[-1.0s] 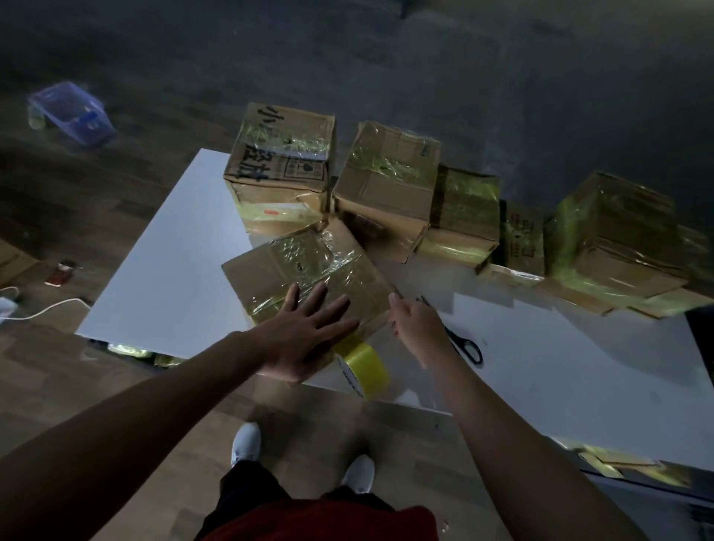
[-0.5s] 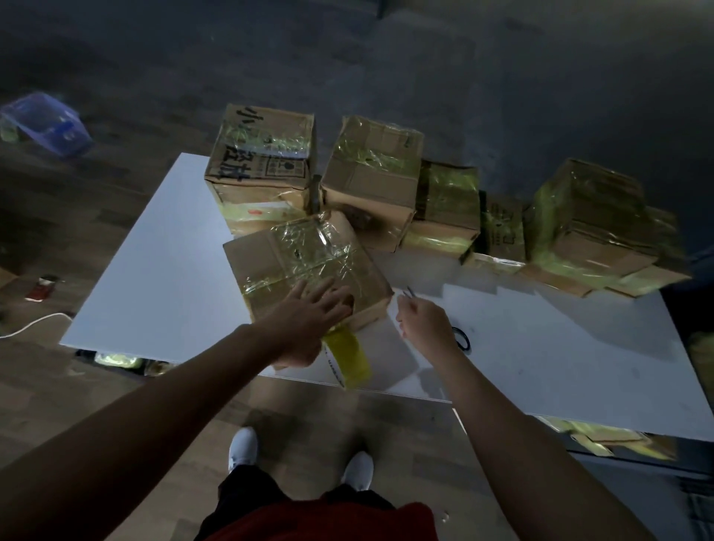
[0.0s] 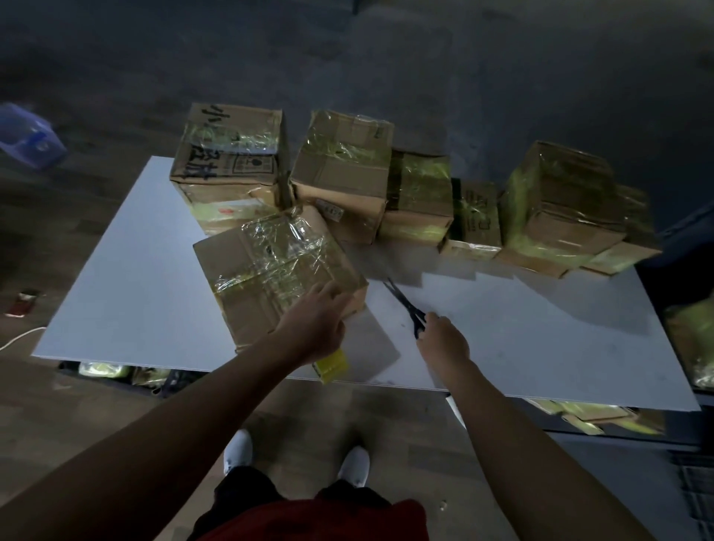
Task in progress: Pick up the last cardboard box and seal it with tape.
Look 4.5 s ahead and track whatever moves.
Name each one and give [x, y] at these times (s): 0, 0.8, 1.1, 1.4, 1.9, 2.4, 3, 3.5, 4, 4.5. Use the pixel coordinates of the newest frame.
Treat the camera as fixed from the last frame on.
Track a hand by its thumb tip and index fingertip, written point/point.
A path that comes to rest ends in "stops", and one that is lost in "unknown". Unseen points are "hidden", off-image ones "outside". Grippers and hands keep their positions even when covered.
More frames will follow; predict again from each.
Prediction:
black-handled scissors: [409, 309] [402, 302] [369, 284] [359, 296] [372, 304] [386, 295] [353, 306] [353, 304] [355, 305] [362, 311]
left hand: [333, 322]/[344, 304] [325, 324]/[318, 325] [306, 336]/[300, 336] [320, 349]/[302, 334] [319, 357]/[296, 343] [320, 357]/[303, 343] [317, 360]/[307, 358] [319, 358]/[307, 357] [319, 358]/[307, 355] [319, 359]/[302, 330]
right hand: [422, 331]/[427, 323] [402, 330]/[408, 316] [371, 311]/[365, 287] [374, 304]/[360, 297] [386, 314]/[372, 310] [392, 308]/[384, 302] [357, 318]/[349, 313] [358, 313]/[351, 308] [366, 310]/[357, 306] [366, 321]/[361, 312]

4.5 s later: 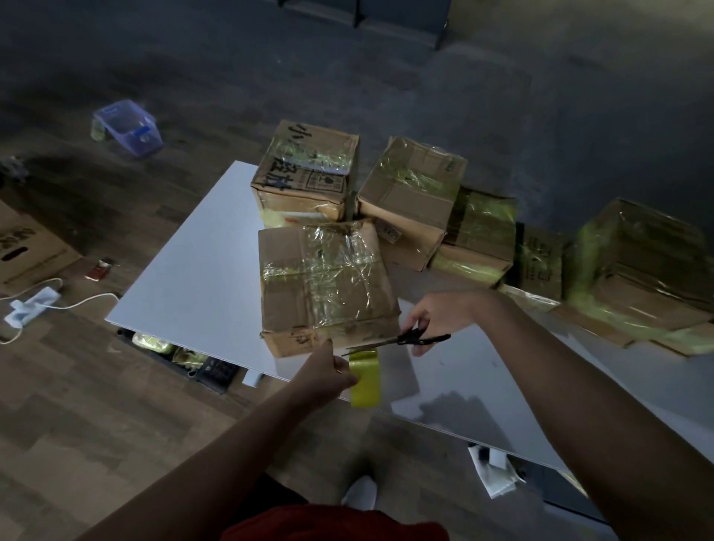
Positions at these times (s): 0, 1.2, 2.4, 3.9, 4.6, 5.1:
taped brown cardboard box: [327, 286] [327, 286] [319, 281] [301, 308] [199, 289] [164, 232]
yellow tape roll: [363, 379] [431, 360] [419, 356] stops
black-handled scissors: [402, 339] [451, 374] [477, 378] stops
left hand: [354, 379]/[341, 347] [418, 351]/[420, 359] [312, 260]/[307, 223] [285, 266]/[268, 300] [181, 272]/[161, 297] [139, 216]/[132, 239]
right hand: [407, 352]/[403, 342] [469, 337]/[465, 336] [383, 295]/[395, 282] [331, 290]/[374, 314] [231, 264]/[263, 293] [205, 216]/[229, 225]

